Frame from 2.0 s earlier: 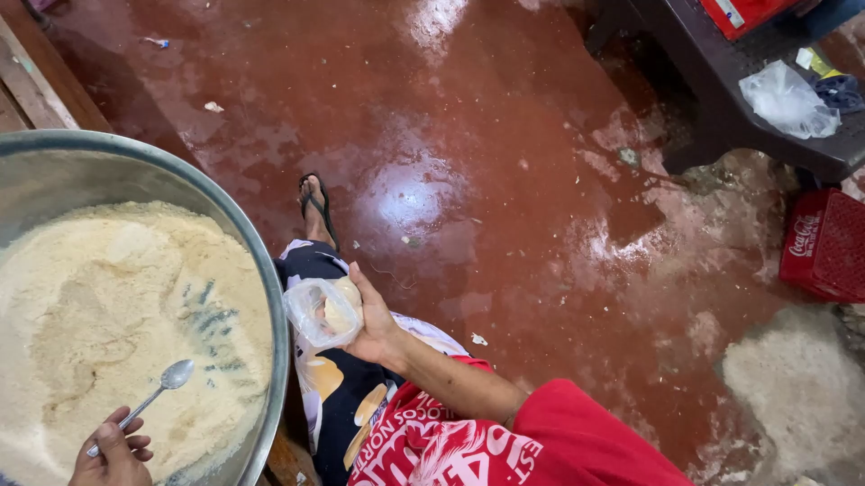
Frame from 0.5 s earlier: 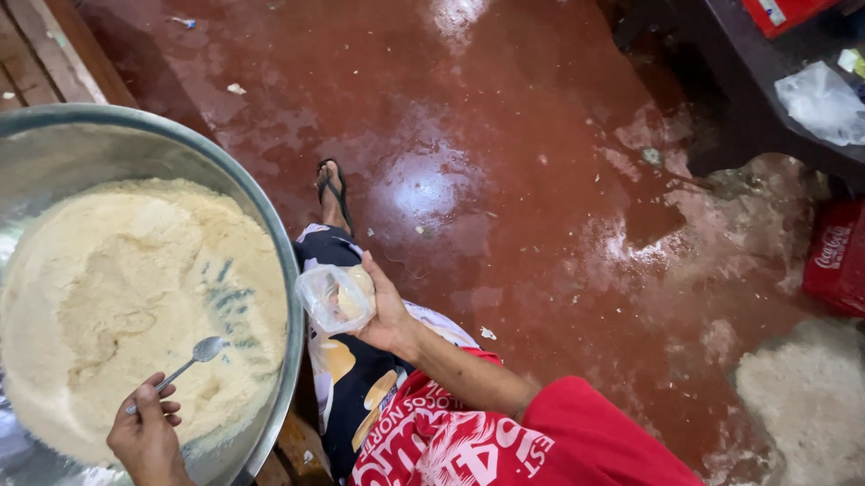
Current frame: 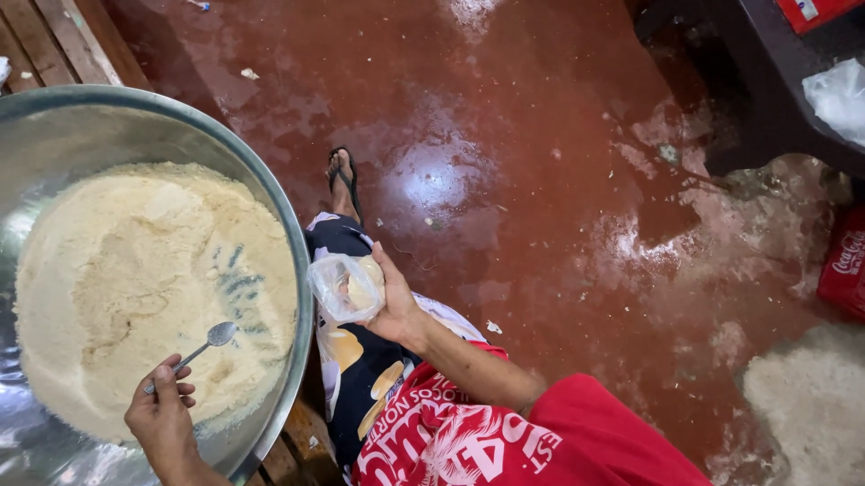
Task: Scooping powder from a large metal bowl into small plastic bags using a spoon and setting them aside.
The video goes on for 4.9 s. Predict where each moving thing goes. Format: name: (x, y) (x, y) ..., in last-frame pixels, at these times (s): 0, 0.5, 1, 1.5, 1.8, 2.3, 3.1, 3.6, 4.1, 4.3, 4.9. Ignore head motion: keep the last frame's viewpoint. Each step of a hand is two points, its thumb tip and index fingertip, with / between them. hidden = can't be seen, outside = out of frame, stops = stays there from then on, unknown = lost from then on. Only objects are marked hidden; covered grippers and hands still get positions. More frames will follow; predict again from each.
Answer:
metal spoon: (195, 354) (174, 347) (133, 360) (137, 352) (132, 333) (94, 341) (172, 329) (227, 320) (67, 378) outside (159, 347)
small clear plastic bag of powder: (351, 288) (355, 284) (358, 280) (349, 279) (344, 260) (305, 265) (287, 299) (283, 304) (271, 276) (295, 258) (281, 299)
left hand: (162, 365)/(177, 359) (139, 365)/(156, 356) (123, 383)/(124, 373) (123, 379)/(128, 366) (102, 378)/(100, 367) (9, 378)/(56, 356) (270, 335)/(268, 329) (208, 337)/(215, 326) (5, 455)/outside (107, 308)/(110, 302) (304, 322)/(261, 307)
right hand: (373, 242)/(337, 261) (377, 241)/(340, 259) (382, 239)/(349, 260) (376, 237)/(337, 256) (370, 225)/(350, 246) (335, 239)/(313, 248) (320, 261)/(290, 287) (308, 270)/(292, 288) (307, 259)/(291, 271) (316, 243)/(283, 265) (310, 257)/(281, 283)

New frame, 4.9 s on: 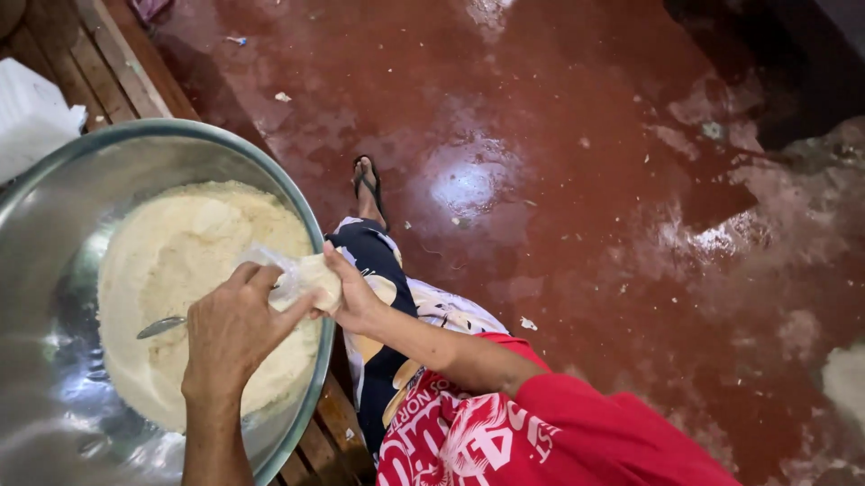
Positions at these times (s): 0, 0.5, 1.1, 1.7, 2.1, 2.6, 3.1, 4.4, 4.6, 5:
metal spoon: (192, 316) (208, 326) (182, 333) (213, 341) (226, 350) (249, 362) (234, 362) (267, 348) (255, 335) (259, 328)
small clear plastic bag of powder: (300, 279) (315, 283) (322, 285) (345, 311) (352, 333) (336, 327) (332, 334) (341, 319) (350, 297) (343, 300)
left hand: (317, 295)/(280, 283) (326, 308)/(300, 290) (299, 313)/(274, 274) (347, 336)/(317, 286) (335, 342)/(321, 306) (321, 316)/(320, 316) (302, 344)/(318, 335) (331, 327)/(332, 311) (325, 316)/(324, 288) (334, 315)/(332, 288)
right hand: (327, 242)/(303, 268) (334, 246)/(305, 271) (345, 243)/(311, 271) (354, 271)/(347, 250) (347, 319)/(349, 316) (363, 318)/(347, 321) (361, 324)/(337, 323) (362, 301)/(350, 310) (373, 271)/(370, 239) (360, 258)/(318, 279)

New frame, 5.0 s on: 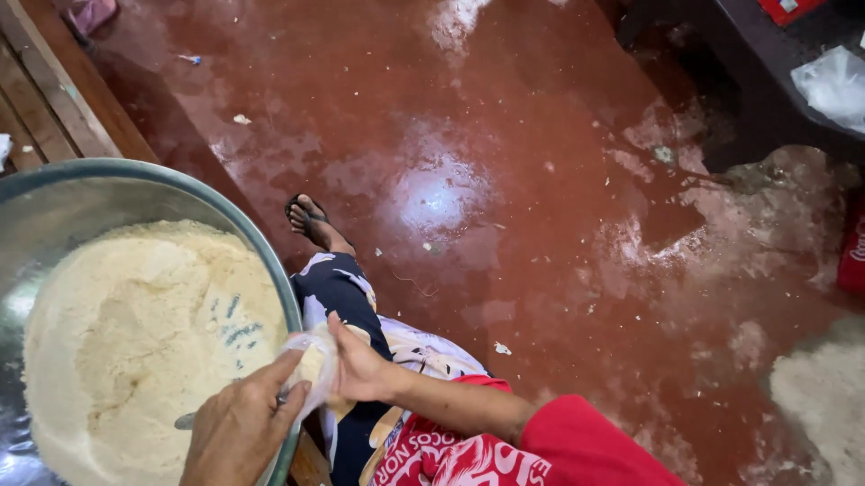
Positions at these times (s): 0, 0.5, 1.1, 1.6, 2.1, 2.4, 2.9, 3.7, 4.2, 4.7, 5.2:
metal spoon: (219, 413) (182, 397) (146, 435) (178, 399) (103, 411) (89, 442) (132, 429) (164, 419) (141, 405) (114, 426) (208, 397)
small clear plastic bag of powder: (314, 364) (321, 346) (374, 296) (336, 318) (278, 346) (279, 350) (310, 338) (334, 323) (296, 345) (286, 352) (292, 353)
left hand: (304, 389)/(301, 356) (238, 384)/(210, 351) (114, 456)/(103, 450) (160, 415)/(164, 407) (45, 441)/(74, 422) (13, 468)/(56, 442) (209, 426)/(212, 426) (157, 436)/(152, 432) (112, 430)/(124, 417) (37, 457)/(75, 436) (176, 404)/(203, 385)
right hand: (331, 314)/(285, 340) (350, 296)/(298, 330) (352, 308)/(335, 324) (341, 306)/(313, 328) (285, 328)/(271, 324) (293, 328)/(276, 325) (320, 316)/(293, 336) (344, 317)/(315, 324) (305, 328)/(290, 331) (310, 332)/(290, 336) (316, 331)/(289, 339)

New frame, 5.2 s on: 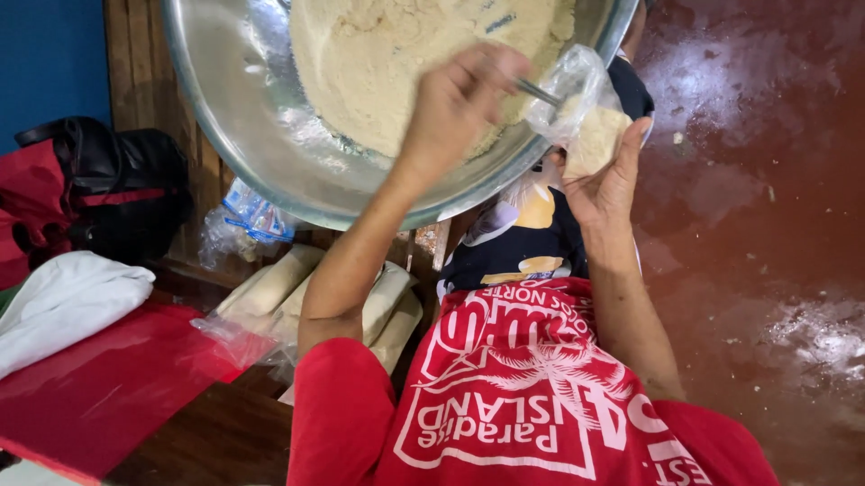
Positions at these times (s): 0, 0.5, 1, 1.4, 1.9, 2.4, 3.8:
metal spoon: (527, 86) (452, 27) (360, 64) (399, 44) (413, 21) (465, 26) (422, 95)
small clear plastic bag of powder: (584, 117) (654, 130) (644, 136) (643, 132) (602, 115) (581, 109) (541, 117)
left hand: (508, 65)/(526, 69) (390, 13)/(412, 32) (334, 76)/(343, 70) (384, 49)/(390, 44) (364, 12)/(380, 14) outside (465, 87)/(482, 77)
right hand: (644, 121)/(587, 98) (651, 132)/(617, 126) (644, 128)/(616, 119) (654, 125)/(617, 116) (658, 124)/(600, 88) (637, 115)/(590, 95) (572, 171)/(580, 136)

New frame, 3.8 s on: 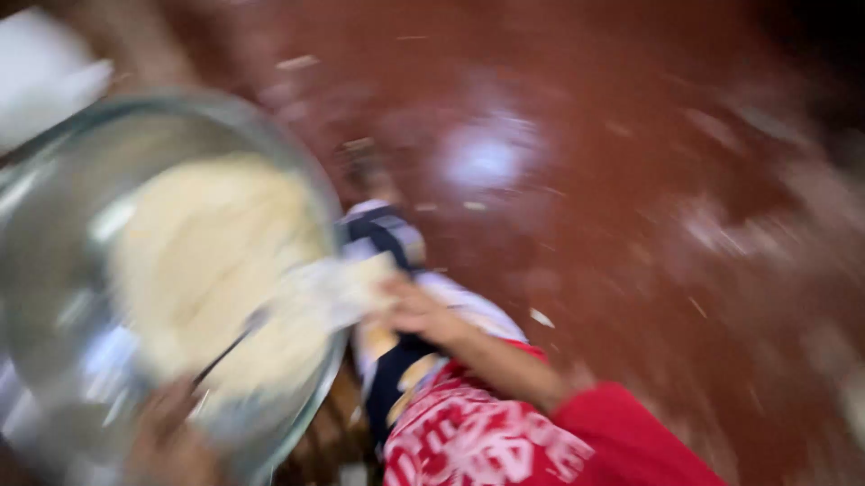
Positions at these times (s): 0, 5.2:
small clear plastic bag of powder: (341, 290) (382, 248)
right hand: (388, 304)/(377, 280) (413, 222)/(397, 231)

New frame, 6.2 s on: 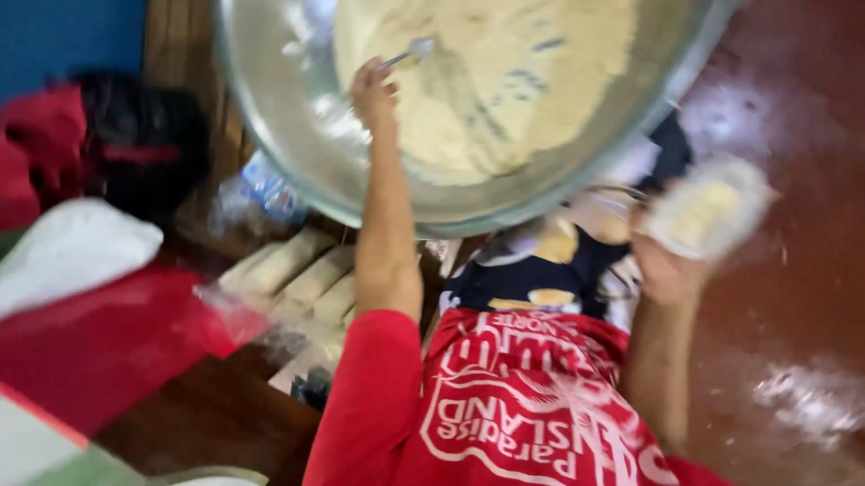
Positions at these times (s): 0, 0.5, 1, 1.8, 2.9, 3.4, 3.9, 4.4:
metal spoon: (399, 58) (422, 44) outside (376, 22) hidden (458, 212) (432, 188) (436, 178)
small clear plastic bag of powder: (703, 209) (694, 149) (612, 105) (542, 94) (572, 147) (587, 171) (568, 200) (568, 212)
left hand: (377, 67)/(380, 58) (398, 44)/(409, 40) outside outside (546, 206)/(534, 163) (593, 231)/(576, 221) (550, 259)/(594, 211) (545, 248)/(560, 229)
right hand: (732, 201)/(720, 180) (723, 161)/(672, 128) (685, 96)/(637, 94) (616, 88)/(582, 78) (649, 155)/(558, 97) (639, 177)/(579, 133) (633, 175)/(574, 151) (627, 181)/(563, 166)

